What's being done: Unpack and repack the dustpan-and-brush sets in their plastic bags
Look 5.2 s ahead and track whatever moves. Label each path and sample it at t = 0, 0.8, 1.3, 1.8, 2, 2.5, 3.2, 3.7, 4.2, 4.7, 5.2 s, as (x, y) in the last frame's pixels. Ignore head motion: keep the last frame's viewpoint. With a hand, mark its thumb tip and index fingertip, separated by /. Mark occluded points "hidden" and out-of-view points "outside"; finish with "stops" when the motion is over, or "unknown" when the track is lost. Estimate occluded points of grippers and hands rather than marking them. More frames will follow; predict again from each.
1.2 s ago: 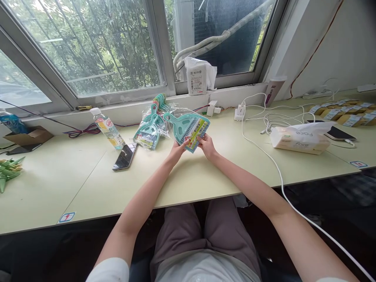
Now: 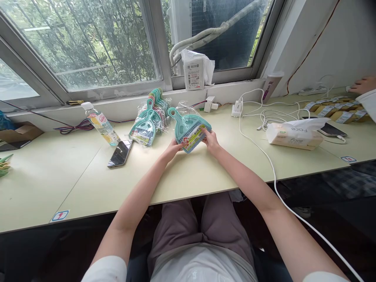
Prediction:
left hand: (189, 144)/(187, 135) (190, 143)/(189, 131) (185, 141)/(183, 134) (180, 132)/(179, 130) (185, 133)/(188, 132) (177, 132)/(181, 129) (182, 133)/(187, 131) (176, 131)/(183, 130) (185, 139)/(188, 134) stops
right hand: (200, 127)/(202, 129) (203, 125)/(203, 128) (194, 135)/(195, 132) (194, 131)/(197, 129) (196, 130)/(199, 127) (194, 132)/(196, 129) (195, 131)/(198, 128) (192, 133)/(195, 130) (194, 132)/(196, 128) stops

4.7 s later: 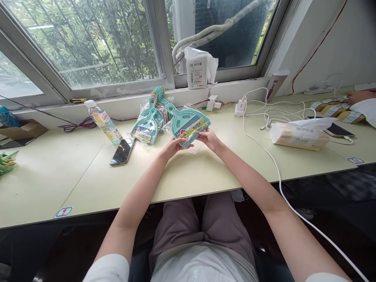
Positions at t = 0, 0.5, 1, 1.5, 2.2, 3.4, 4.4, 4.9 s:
left hand: (186, 140)/(189, 134) (187, 139)/(192, 135) (188, 141)/(192, 136) (189, 141)/(192, 136) (188, 141)/(192, 136) (177, 138)/(181, 133) (186, 143)/(188, 143) (186, 146)/(188, 144)
right hand: (198, 132)/(198, 127) (199, 132)/(199, 127) (196, 135)/(198, 131) (196, 134)/(198, 130) (197, 130)/(198, 129) (204, 126)/(199, 121) (205, 125)/(202, 124) (204, 127)/(206, 117)

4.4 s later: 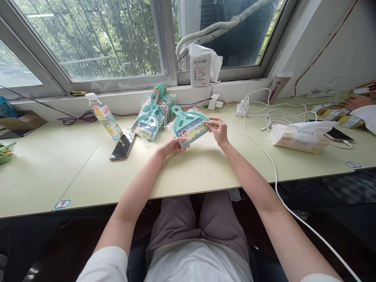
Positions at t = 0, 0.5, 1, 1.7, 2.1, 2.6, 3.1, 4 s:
left hand: (186, 140)/(189, 140) (187, 144)/(188, 142) (184, 132)/(189, 134) (183, 134)/(180, 127) (185, 134)/(181, 128) (186, 135)/(180, 129) (181, 135)/(181, 126) (186, 135)/(178, 129)
right hand: (206, 123)/(204, 122) (205, 125)/(208, 115) (204, 127)/(204, 126) (205, 129)/(205, 124) (200, 132)/(202, 129) (199, 132)/(202, 128) (202, 129)/(202, 127) (198, 133)/(200, 129)

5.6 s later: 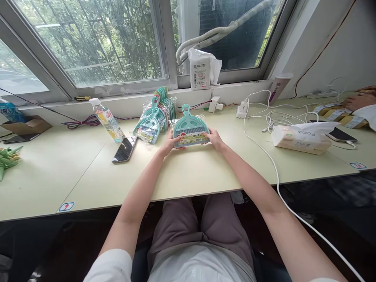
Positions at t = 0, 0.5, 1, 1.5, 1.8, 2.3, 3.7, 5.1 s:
right hand: (200, 130)/(200, 132) (202, 131)/(202, 132) (204, 132)/(201, 133) (203, 135)/(200, 133) (204, 136)/(200, 132) (199, 133)/(200, 132) (202, 131)/(202, 129) (207, 135)/(201, 130)

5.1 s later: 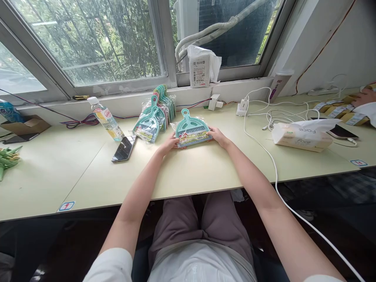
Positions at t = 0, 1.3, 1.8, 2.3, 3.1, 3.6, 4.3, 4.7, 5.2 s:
bagged teal dustpan-and-brush set: (192, 131) (226, 121) (228, 120) stops
teal dustpan-and-brush set: (148, 124) (149, 123) (149, 121) (152, 116) (193, 122) (190, 134) (178, 124) (177, 124) (172, 121)
clear plastic bag: (147, 126) (148, 125) (148, 123) (151, 117) (192, 124) (191, 137) (177, 125) (176, 125) (172, 122)
yellow printed label card: (145, 134) (143, 131) (145, 130) (146, 123) (189, 134) (193, 150) (187, 138) (191, 135) (199, 138)
left hand: (180, 143)/(182, 131) (156, 139)/(153, 129) (155, 135)/(155, 128) (156, 127)/(158, 120) (189, 135)/(188, 124) (182, 133)/(183, 134) (167, 127)/(166, 126) (165, 128)/(163, 124) (161, 126)/(161, 123)
right hand: (206, 134)/(201, 129) (240, 121)/(239, 120) unknown

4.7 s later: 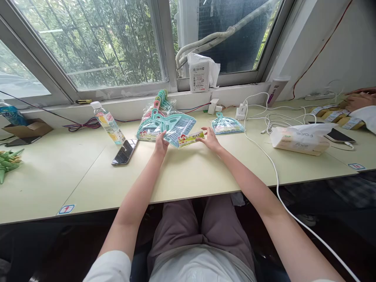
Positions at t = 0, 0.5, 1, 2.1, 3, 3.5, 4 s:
teal dustpan-and-brush set: (177, 128) (173, 124) (179, 126) (191, 131) (191, 140) (199, 130) (198, 129)
clear plastic bag: (177, 128) (172, 125) (177, 127) (186, 129) (179, 140) (158, 139) (134, 138)
yellow printed label card: (191, 139) (199, 141) (199, 141) hidden hidden hidden hidden
left hand: (166, 131)/(164, 128) (162, 129)/(162, 127) (168, 130)/(166, 128) (170, 130)/(175, 132) (172, 131)/(172, 131) unknown
right hand: (195, 138)/(201, 130) (204, 139)/(203, 137) (201, 128)/(198, 130) (204, 129)/(205, 123) (202, 131)/(200, 126) (214, 126)/(214, 121) (212, 127)/(214, 122)

